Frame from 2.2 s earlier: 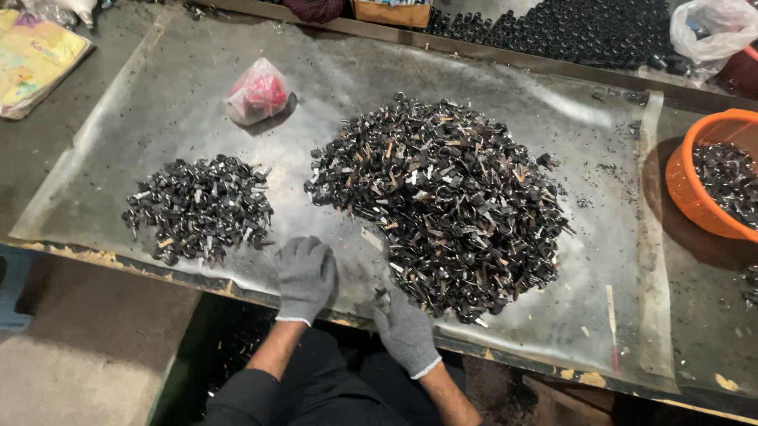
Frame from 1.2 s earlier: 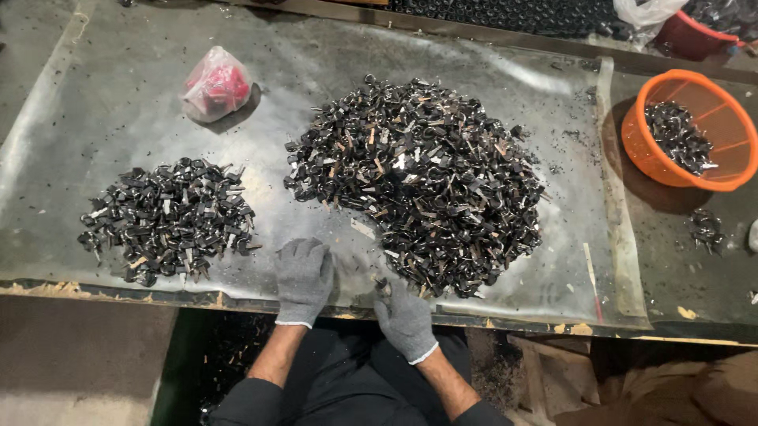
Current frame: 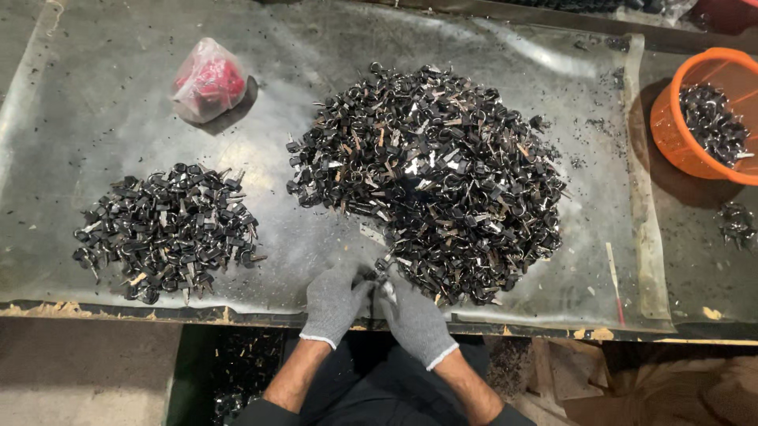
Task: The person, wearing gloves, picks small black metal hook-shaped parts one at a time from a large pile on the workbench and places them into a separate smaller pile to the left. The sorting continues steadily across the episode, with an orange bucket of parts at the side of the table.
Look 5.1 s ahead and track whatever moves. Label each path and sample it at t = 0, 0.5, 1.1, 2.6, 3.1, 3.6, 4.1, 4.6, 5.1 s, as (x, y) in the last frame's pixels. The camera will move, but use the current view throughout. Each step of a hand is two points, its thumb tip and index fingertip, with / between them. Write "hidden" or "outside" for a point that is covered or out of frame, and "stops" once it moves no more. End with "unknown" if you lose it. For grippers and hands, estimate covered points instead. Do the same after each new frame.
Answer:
small metal lock cylinder: (388, 290) (391, 282) (386, 277) (387, 308) (388, 306) (389, 300) (381, 288) stops
left hand: (368, 284)/(363, 270) (365, 288)/(368, 278) (364, 285)/(365, 266) (368, 295)/(363, 273) (368, 284)/(373, 262) (376, 287)/(387, 276) (365, 288)/(362, 275) (362, 289)/(364, 280) (364, 288)/(364, 284)
right hand: (384, 301)/(397, 268) (384, 295)/(396, 290) (384, 285)/(391, 280) (392, 320)/(397, 310) (390, 317)/(395, 278) (397, 317)/(402, 298) (379, 302)/(390, 274) (378, 298)/(387, 288) (395, 290)/(396, 282)

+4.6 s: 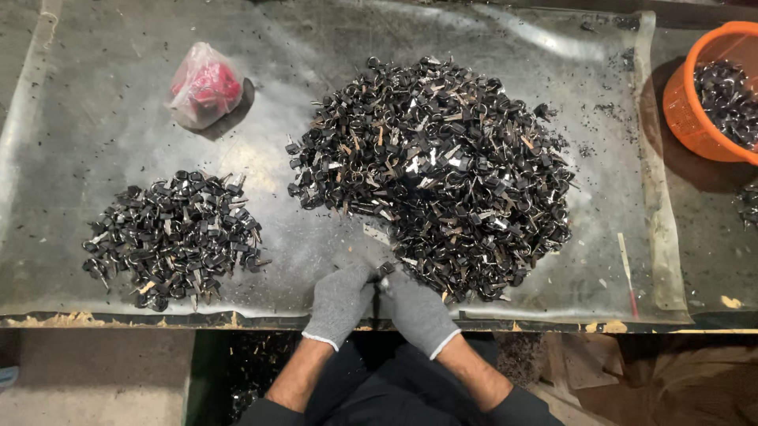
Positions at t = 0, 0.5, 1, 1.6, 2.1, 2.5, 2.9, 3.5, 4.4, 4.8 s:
black-headed keys on a ring: (385, 270) (383, 272) (380, 273) (385, 272) (389, 263) (388, 277) (388, 274) (385, 273) (260, 256) (260, 256)
black-headed keys on a ring: hidden hidden hidden hidden hidden hidden hidden hidden (406, 257) (391, 278)
left hand: (369, 288)/(371, 279) (371, 286)/(370, 282) (370, 285)/(365, 265) (370, 285)/(370, 282) (366, 289)/(377, 270) (370, 292)/(367, 284) (372, 293)/(370, 292) (371, 294)/(370, 293) (396, 276)/(408, 264) (380, 277)/(392, 263)
right hand: (385, 296)/(394, 285) (402, 288)/(403, 279) (390, 293)/(401, 262) (393, 291)/(399, 284) (394, 289)/(397, 279) (396, 298)/(402, 283) (383, 308)/(389, 296) (395, 297)/(396, 281) (406, 316)/(404, 297) (402, 314)/(406, 283)

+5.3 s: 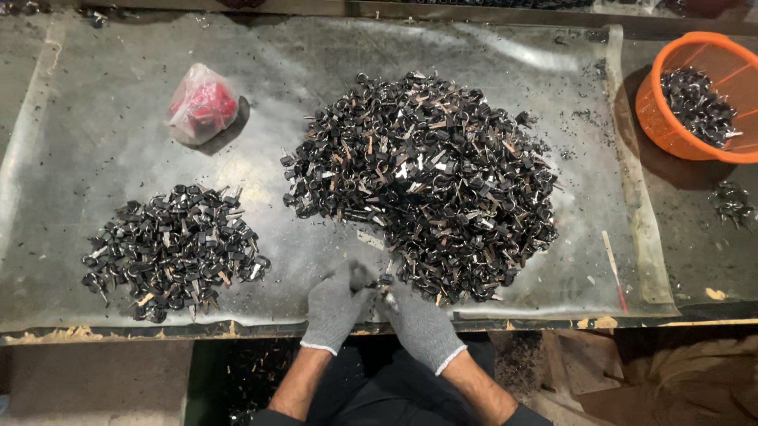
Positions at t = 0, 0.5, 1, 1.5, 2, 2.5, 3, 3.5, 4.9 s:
black-headed keys on a ring: (365, 278) (381, 274) (379, 274) (378, 269) (375, 266) (376, 271) (374, 282) (386, 257) (374, 272)
left hand: (369, 291)/(356, 261) (364, 290)/(363, 290) (364, 292)/(368, 285) (362, 291)/(367, 279) (362, 294)/(370, 279) (360, 300)/(361, 288) (362, 298)/(356, 293) (392, 285)/(383, 270) (367, 296)/(369, 287)
right hand: (388, 311)/(397, 281) (385, 300)/(391, 291) (392, 294)/(391, 282) (386, 293)/(395, 266) (383, 301)/(385, 290) (391, 306)/(392, 296) (373, 309)/(382, 300) (396, 319)/(400, 303) (387, 303)/(395, 292)

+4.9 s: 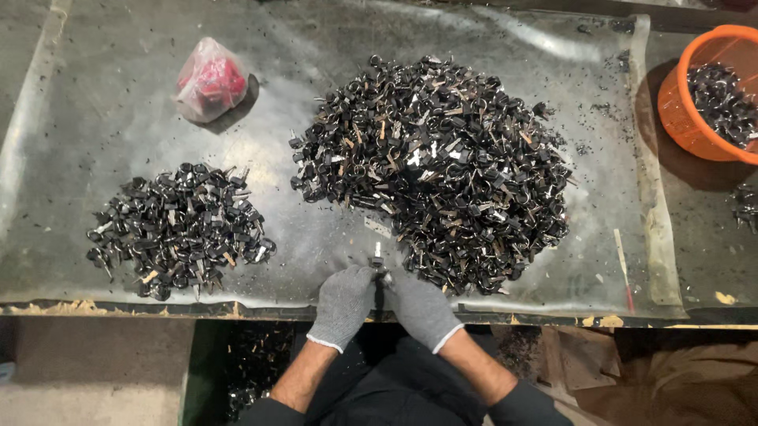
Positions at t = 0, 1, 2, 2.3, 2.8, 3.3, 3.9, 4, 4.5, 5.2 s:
small metal lock cylinder: (387, 279) (387, 279) (386, 287) (391, 279) (388, 298) (393, 296) (390, 279) (388, 276) stops
black-headed keys on a ring: (378, 260) (385, 259) (384, 272) (384, 273) (352, 272) (241, 284) stops
left hand: (370, 284)/(373, 275) (366, 282)/(366, 258) (368, 291)/(371, 286) (372, 291)/(370, 291) (367, 266)/(369, 266) (372, 263)/(384, 238) (374, 277)/(374, 271) (369, 277)/(371, 271) (370, 271)/(374, 265) (369, 279)/(372, 269)
right hand: (390, 292)/(398, 282) (394, 288)/(399, 280) (379, 304)/(388, 290) (389, 296)/(400, 283) (391, 312)/(397, 294) (391, 310)/(404, 293) (384, 290)/(394, 271) (382, 288)/(391, 268) (395, 280)/(398, 273) (397, 280)/(404, 250)

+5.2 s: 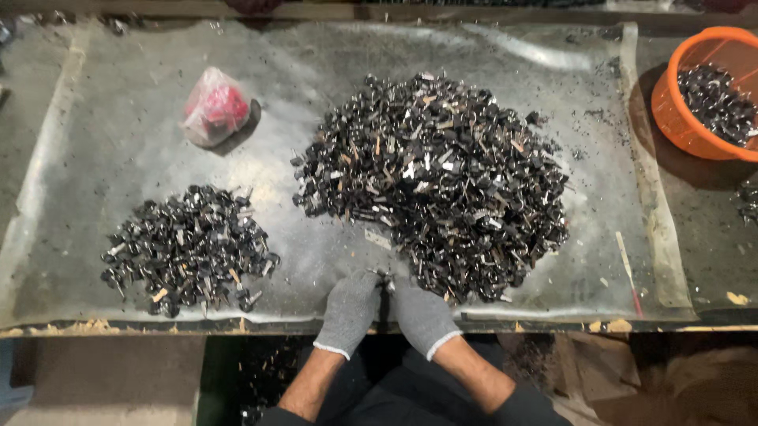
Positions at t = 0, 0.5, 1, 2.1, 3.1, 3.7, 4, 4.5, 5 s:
black-headed keys on a ring: (384, 277) (385, 265) (388, 274) (399, 272) (384, 273) (384, 265) (385, 268) (386, 281) (323, 259)
left hand: (373, 291)/(376, 281) (371, 295)/(380, 277) (377, 296)/(370, 295) (390, 275)/(395, 258) (374, 292)/(380, 285) (373, 294)/(385, 275) (371, 293)/(373, 284) (376, 298)/(372, 298) (350, 269)/(344, 272)
right hand: (401, 291)/(407, 261) (396, 298)/(399, 274) (406, 303)/(408, 272) (406, 306)/(416, 298) (397, 294)/(404, 274) (398, 301)/(405, 266) (392, 302)/(401, 259) (391, 309)/(397, 299) (396, 300)/(408, 269)

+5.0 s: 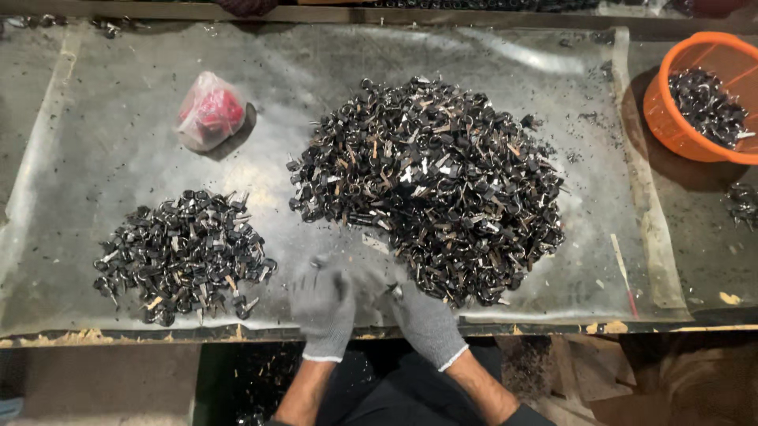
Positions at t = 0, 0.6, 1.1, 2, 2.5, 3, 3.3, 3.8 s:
small metal lock cylinder: (396, 291) (405, 293) (402, 290) hidden hidden (389, 290) (388, 289) (380, 293)
black-headed keys on a ring: (320, 264) (275, 243) stops
black-headed keys on a ring: hidden (373, 276) (379, 274) (388, 285) (383, 280) (384, 280) (389, 275) (385, 270)
left hand: (347, 273)/(342, 277) (356, 265)/(355, 250) (384, 286)/(371, 281) (393, 288)/(394, 280) (376, 298)/(376, 294) (375, 297)/(375, 293) (375, 295)/(377, 290) (368, 300)/(377, 277)
right hand: (394, 303)/(406, 273) (399, 305)/(412, 285) (396, 302)/(408, 288) (398, 340)/(407, 337) (397, 304)/(400, 267) (394, 301)/(396, 288) (392, 299)/(392, 288) (383, 307)/(387, 297)

